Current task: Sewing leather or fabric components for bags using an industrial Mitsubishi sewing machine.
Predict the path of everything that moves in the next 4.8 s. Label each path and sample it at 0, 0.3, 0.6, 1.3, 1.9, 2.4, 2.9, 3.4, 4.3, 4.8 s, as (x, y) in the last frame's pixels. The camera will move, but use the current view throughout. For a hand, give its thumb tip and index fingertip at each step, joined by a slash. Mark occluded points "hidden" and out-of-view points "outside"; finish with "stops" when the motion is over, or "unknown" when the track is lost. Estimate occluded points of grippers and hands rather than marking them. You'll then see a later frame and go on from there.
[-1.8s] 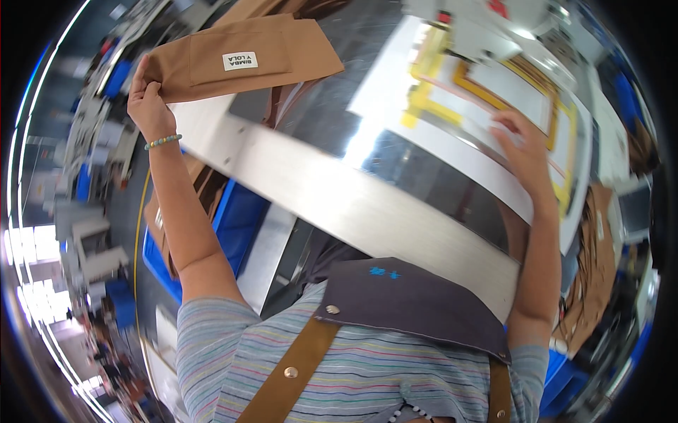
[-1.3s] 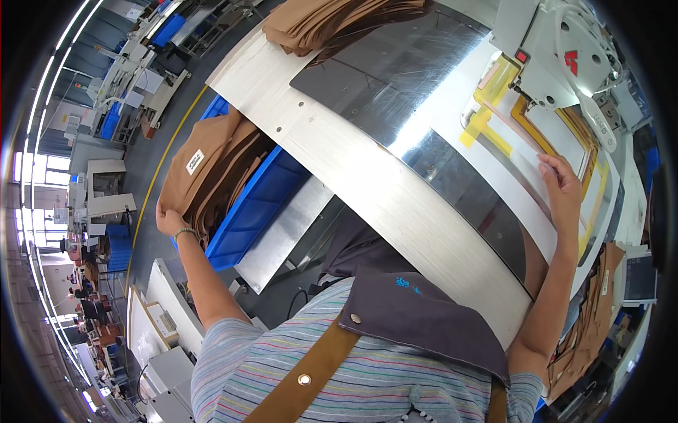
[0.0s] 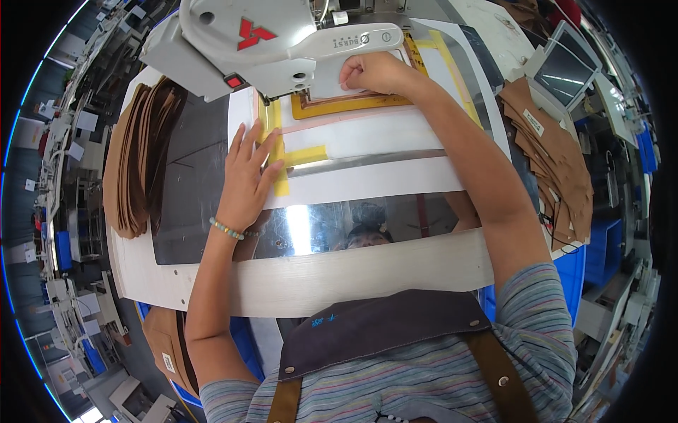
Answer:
large brown fabric panel: hidden hidden hidden hidden hidden hidden (108, 183) (118, 170) (176, 162) (202, 152)
translucent white backing strip: (344, 85) (346, 87) (345, 85) (355, 84) (361, 78) stops
left hand: (279, 163)/(276, 135) (313, 145)/(296, 112) (310, 141)/(296, 110) (307, 141)/(294, 117) (304, 142)/(294, 115) (313, 142)/(300, 114) (121, 149)/(118, 150) (120, 147)/(120, 147) (208, 191)/(208, 183) (175, 233)/(173, 226)
right hand: (346, 86)/(345, 84) (341, 92)/(342, 89) (342, 90)/(343, 86) (412, 87)/(409, 87) (389, 48)/(386, 52) (345, 80)/(337, 79) (384, 73)/(372, 64) (388, 72)/(378, 63) (351, 106)/(342, 99) (281, 148)/(273, 146)

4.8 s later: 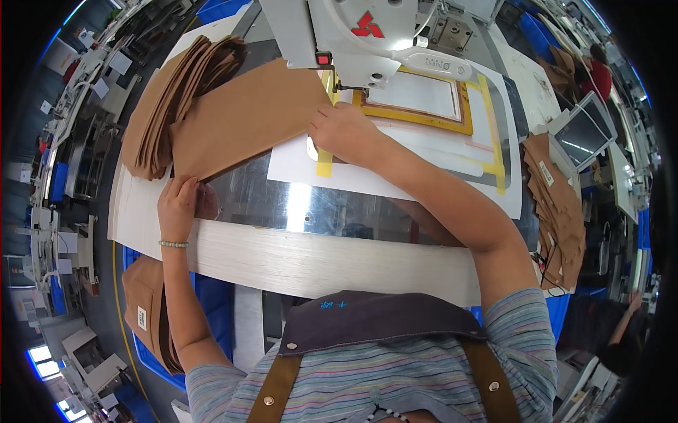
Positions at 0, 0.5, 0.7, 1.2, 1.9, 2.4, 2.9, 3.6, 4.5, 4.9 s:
large brown fabric panel: (250, 116) (283, 101) (300, 98) (256, 111) (423, 94) (433, 102) (428, 97) (415, 95) (448, 103) (448, 103)
small brown pocket piece with white label: (546, 173) (546, 173) (546, 173) (546, 173) (546, 173) (546, 173) (546, 173) (546, 173) (541, 167) (530, 120)
left hand: (194, 188)/(194, 179) (215, 150)/(225, 135) (224, 128)/(235, 111) (177, 173)/(179, 167) (326, 114)/(338, 107) (321, 131)/(328, 108) (323, 129)/(329, 97) (323, 135)/(322, 110) (315, 131)/(318, 106) (297, 123)/(304, 100)
right hand: (326, 135)/(319, 131) (382, 133)/(380, 130) (399, 135)/(394, 130) (326, 136)/(325, 137) (495, 143)/(494, 140) (481, 159)/(487, 141) (485, 160)/(488, 141) (484, 162)/(486, 142) (553, 157)/(553, 155) (536, 121)/(538, 116)

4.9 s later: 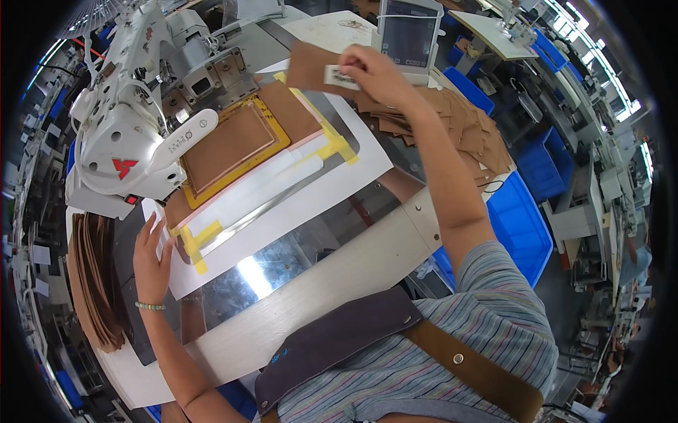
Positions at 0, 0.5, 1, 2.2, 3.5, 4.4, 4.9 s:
large brown fabric panel: (235, 145) (235, 145) (235, 145) (235, 145) (235, 145) (245, 181) (238, 186)
small brown pocket piece with white label: (337, 76) (227, 148) (231, 150) (223, 148) (242, 175) (247, 185) (244, 187)
left hand: (168, 241)/(160, 220) (174, 215)/(168, 200) (190, 187)/(194, 173) (174, 188)/(179, 165) (162, 214)/(165, 206) (219, 222)/(217, 194) (219, 218)/(215, 194)
right hand: (342, 71)/(341, 65) (225, 144)/(223, 146) (218, 159)/(205, 159) (213, 175)/(199, 186) (222, 179)/(205, 182) (287, 154)/(269, 147) (284, 156)/(268, 147)

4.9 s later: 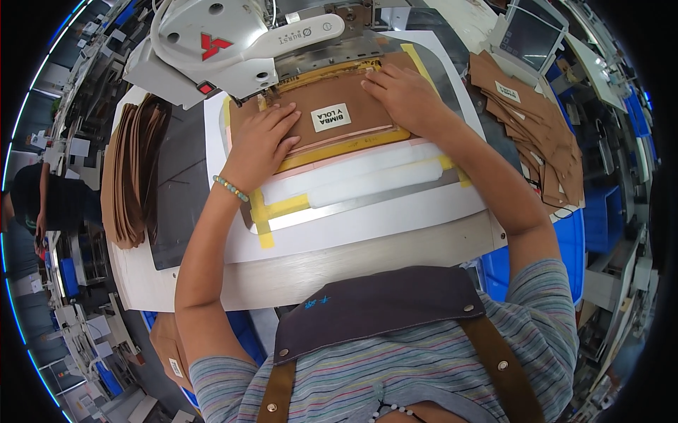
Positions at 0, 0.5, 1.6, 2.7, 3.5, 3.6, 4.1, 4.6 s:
large brown fabric panel: (331, 109) (315, 112) (259, 129) (248, 138) (250, 122) (248, 115) (243, 99) (242, 99)
small brown pocket piece with white label: (331, 114) (310, 119) (242, 138) (218, 151) (223, 132) (224, 121) (227, 100) (236, 109)
left hand: (293, 138)/(297, 112) (302, 135)/(308, 112) (288, 131)/(289, 109) (273, 177)/(279, 147) (265, 150)/(276, 131) (264, 138)/(275, 119) (263, 118)/(268, 102) (183, 139)/(175, 127)
right hand: (382, 98)/(367, 84) (365, 98)/(348, 87) (319, 108)/(310, 101) (309, 155)/(288, 156) (332, 93)/(324, 89) (329, 94)/(322, 89) (329, 95)/(321, 93) (325, 99)/(318, 95)

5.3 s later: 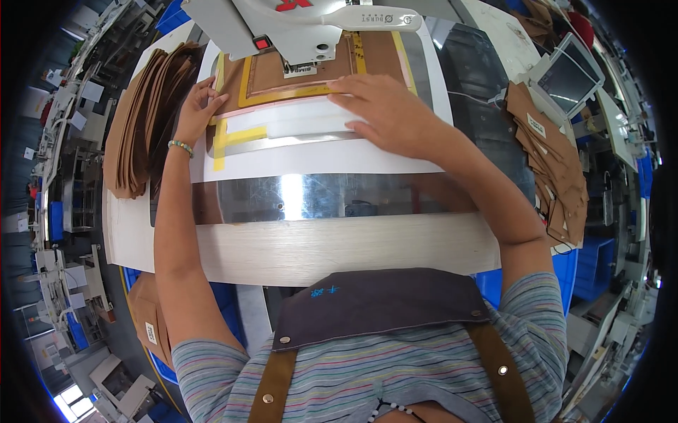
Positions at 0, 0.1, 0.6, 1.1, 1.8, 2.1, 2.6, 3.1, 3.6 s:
large brown fabric panel: (307, 68) (320, 67) (374, 62) (258, 84) (144, 320) (147, 325) stops
small brown pocket piece with white label: (301, 70) (301, 70) (301, 70) (256, 89) (144, 320) (149, 342) stops
translucent white backing strip: (312, 126) (312, 126) (312, 126) (352, 128) (331, 144) (331, 143) (364, 54) stops
left hand: (224, 97)/(218, 101) (233, 95)/(226, 100) (287, 75)/(275, 81) (168, 101)/(164, 108) (150, 369)/(139, 367) (173, 379)/(174, 388) (147, 270)/(135, 268) (300, 137)/(301, 108) (323, 120)/(309, 88)
right hand: (347, 128)/(333, 97) (352, 145)/(334, 110) (382, 149)/(376, 122) (338, 140)/(342, 121) (358, 129)/(356, 119) (358, 125)/(355, 113) (385, 59)/(381, 62) (357, 71)/(371, 76) (351, 75)/(362, 74)

